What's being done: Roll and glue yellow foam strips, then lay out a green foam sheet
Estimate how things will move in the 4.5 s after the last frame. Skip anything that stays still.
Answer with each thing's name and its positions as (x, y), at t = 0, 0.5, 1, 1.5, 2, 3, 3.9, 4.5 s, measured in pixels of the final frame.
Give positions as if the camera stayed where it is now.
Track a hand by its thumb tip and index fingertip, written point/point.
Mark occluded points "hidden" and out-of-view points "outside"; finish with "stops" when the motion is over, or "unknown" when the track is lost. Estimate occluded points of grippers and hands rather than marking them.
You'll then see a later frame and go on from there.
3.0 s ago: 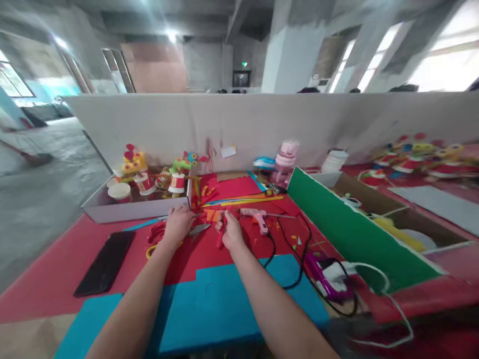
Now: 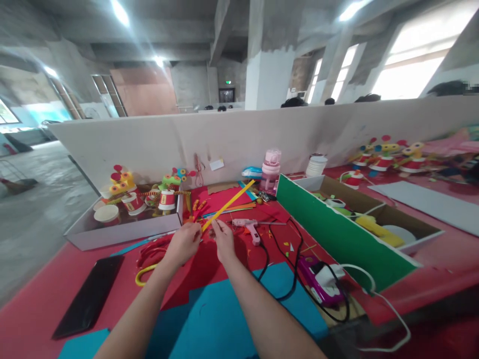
yellow foam strip: (228, 205) (190, 239) (181, 241) (179, 224) (198, 226) (199, 231) (197, 234) (195, 235)
left hand: (197, 234)/(200, 237) (183, 228)/(187, 236) (189, 233)/(185, 240) (193, 236)/(190, 240) (203, 245)/(201, 251) (191, 235)/(190, 236) (197, 240)/(195, 241) (191, 233)/(193, 236)
right hand: (213, 220)/(211, 224) (193, 244)/(196, 246) (188, 246)/(187, 238) (188, 243)/(189, 245) (199, 232)/(202, 235) (200, 231)/(201, 235) (197, 238)/(200, 233) (196, 238)/(199, 233)

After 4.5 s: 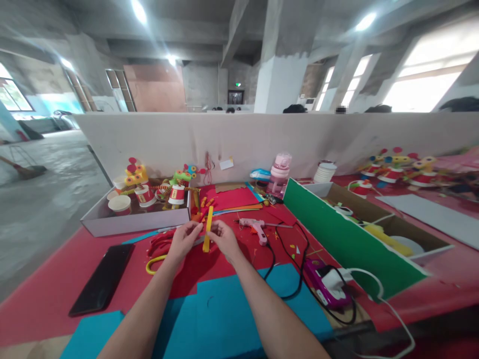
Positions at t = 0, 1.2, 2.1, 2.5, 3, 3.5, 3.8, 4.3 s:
yellow foam strip: (208, 228) (208, 250) (222, 231) (220, 226) (197, 222) (188, 223) (191, 224) (193, 225)
left hand: (203, 227)/(204, 230) (214, 239)/(212, 239) (213, 242)/(211, 247) (209, 234)/(206, 238) (180, 215)/(178, 212) (203, 225)/(203, 234) (191, 220)/(194, 220) (178, 216)/(179, 216)
right hand: (207, 232)/(210, 228) (209, 229)/(210, 232) (233, 217)/(234, 221) (234, 217)/(236, 221) (218, 225)/(221, 225) (206, 232)/(209, 233) (207, 231)/(211, 233) (209, 229)/(213, 231)

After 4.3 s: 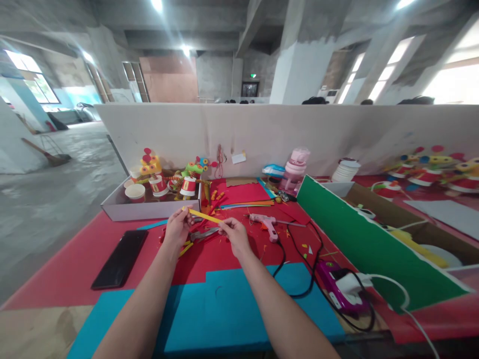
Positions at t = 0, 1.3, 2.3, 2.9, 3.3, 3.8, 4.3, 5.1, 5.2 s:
yellow foam strip: (204, 216) (223, 213) (235, 210) (230, 214) (230, 214) (230, 213) (226, 215) (239, 208) (232, 215)
scissors with yellow and red handles: (187, 241) (187, 241) (189, 237) (215, 257) (217, 258) (214, 259) (213, 256) (183, 235) (183, 233)
left hand: (189, 207)/(191, 207) (210, 217)/(209, 216) (185, 241)/(183, 228) (213, 258)/(216, 258) (216, 262)/(222, 255) (214, 263)/(219, 264) (214, 259)/(221, 258) (181, 237)/(181, 224) (180, 237)/(183, 223)
right hand: (220, 222)/(224, 224) (223, 221)/(216, 209) (236, 211)/(235, 216) (233, 212)/(232, 218) (233, 213)/(232, 219) (233, 213)/(232, 219) (230, 214)/(229, 222) (236, 212)/(235, 211) (232, 213)/(230, 212)

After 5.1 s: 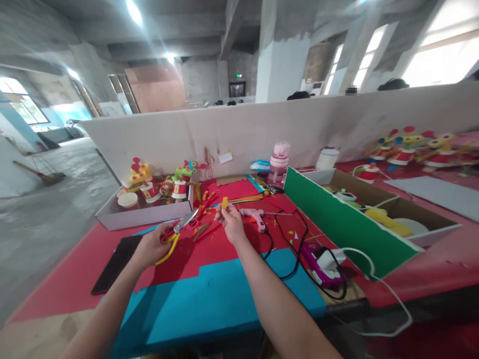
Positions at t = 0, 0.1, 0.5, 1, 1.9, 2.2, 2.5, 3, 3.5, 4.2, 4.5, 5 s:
yellow foam strip: (225, 204) (218, 211) (216, 219) (199, 221) (179, 222) (191, 222) (194, 217) (196, 219) (199, 233) (197, 224) (199, 225) (191, 226)
red foam strips: (201, 232) (201, 232) (201, 232) (201, 232) (201, 232) (206, 231) (208, 225) (203, 236) (217, 224) (218, 241) (217, 239) (211, 237)
left hand: (173, 238)/(173, 225) (173, 238)/(176, 225) (175, 232)/(177, 222) (203, 219)/(202, 227) (170, 207)/(173, 208) (188, 213)/(190, 217) (202, 219)/(202, 220) (208, 220)/(209, 225) (211, 234)/(211, 238) (206, 219)/(208, 218) (208, 220)/(205, 224) (201, 217)/(198, 220)
right hand: (222, 208)/(221, 207) (218, 209)/(217, 209) (218, 211)/(221, 212) (215, 214)/(218, 217) (205, 225)/(207, 230) (214, 226)/(211, 225) (215, 223)/(210, 224) (211, 213)/(206, 216) (223, 208)/(221, 210) (206, 218)/(206, 223) (205, 220)/(205, 224) (203, 226)/(207, 228)

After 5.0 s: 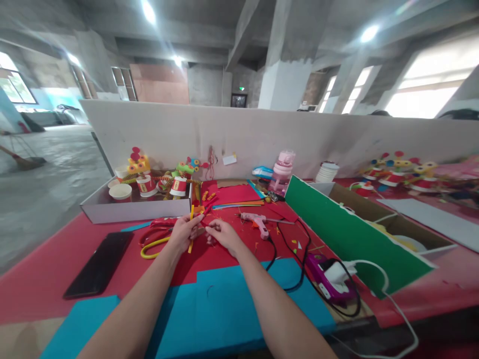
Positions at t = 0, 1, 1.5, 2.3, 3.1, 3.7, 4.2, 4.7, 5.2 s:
yellow foam strip: (192, 224) (195, 226) (197, 225) (199, 224) (194, 223) (197, 220) (200, 219) (203, 221) (192, 217)
red foam strips: (213, 239) (204, 237) (204, 239) (204, 237) (203, 235) (204, 233) (207, 234) (209, 234) (200, 230)
left hand: (204, 216)/(199, 219) (207, 218)/(198, 225) (211, 220)/(204, 225) (214, 221)/(206, 227) (208, 215)/(201, 222) (210, 217)/(203, 224) (212, 219)/(206, 223) (213, 223)/(209, 225) (207, 214)/(201, 218)
right hand: (205, 226)/(208, 229) (208, 221)/(207, 230) (209, 222)/(212, 230) (219, 213)/(219, 219) (223, 217)/(219, 220) (219, 215)/(215, 212) (224, 212)/(223, 217) (215, 216)/(210, 209) (225, 212)/(223, 214)

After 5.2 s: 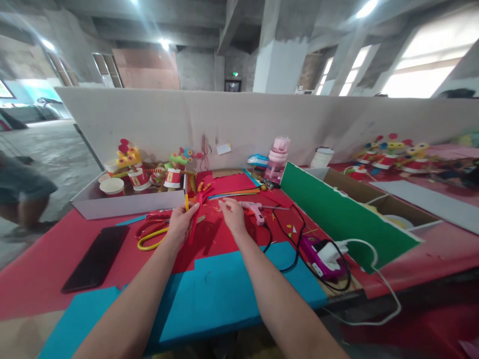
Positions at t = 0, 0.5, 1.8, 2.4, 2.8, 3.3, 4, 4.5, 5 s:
yellow foam strip: (187, 207) (191, 214) (194, 215) (194, 214) (188, 211) (190, 210) (194, 214) (192, 214) (200, 217)
red foam strips: (195, 219) (204, 218) (200, 227) (202, 226) (199, 216) (196, 225) (205, 226) (202, 225) (204, 233)
left hand: (201, 204)/(197, 209) (205, 206)/(199, 211) (208, 213)/(202, 216) (208, 212)/(202, 215) (202, 205)/(197, 211) (205, 207)/(199, 211) (207, 207)/(201, 212) (204, 205)/(198, 210) (215, 214)/(206, 218)
right hand: (221, 201)/(219, 203) (207, 207)/(208, 201) (205, 210)/(208, 212) (208, 209)/(208, 210) (209, 207)/(210, 209) (207, 207)/(207, 206) (205, 209)/(209, 216) (220, 204)/(220, 206) (228, 193)/(224, 202)

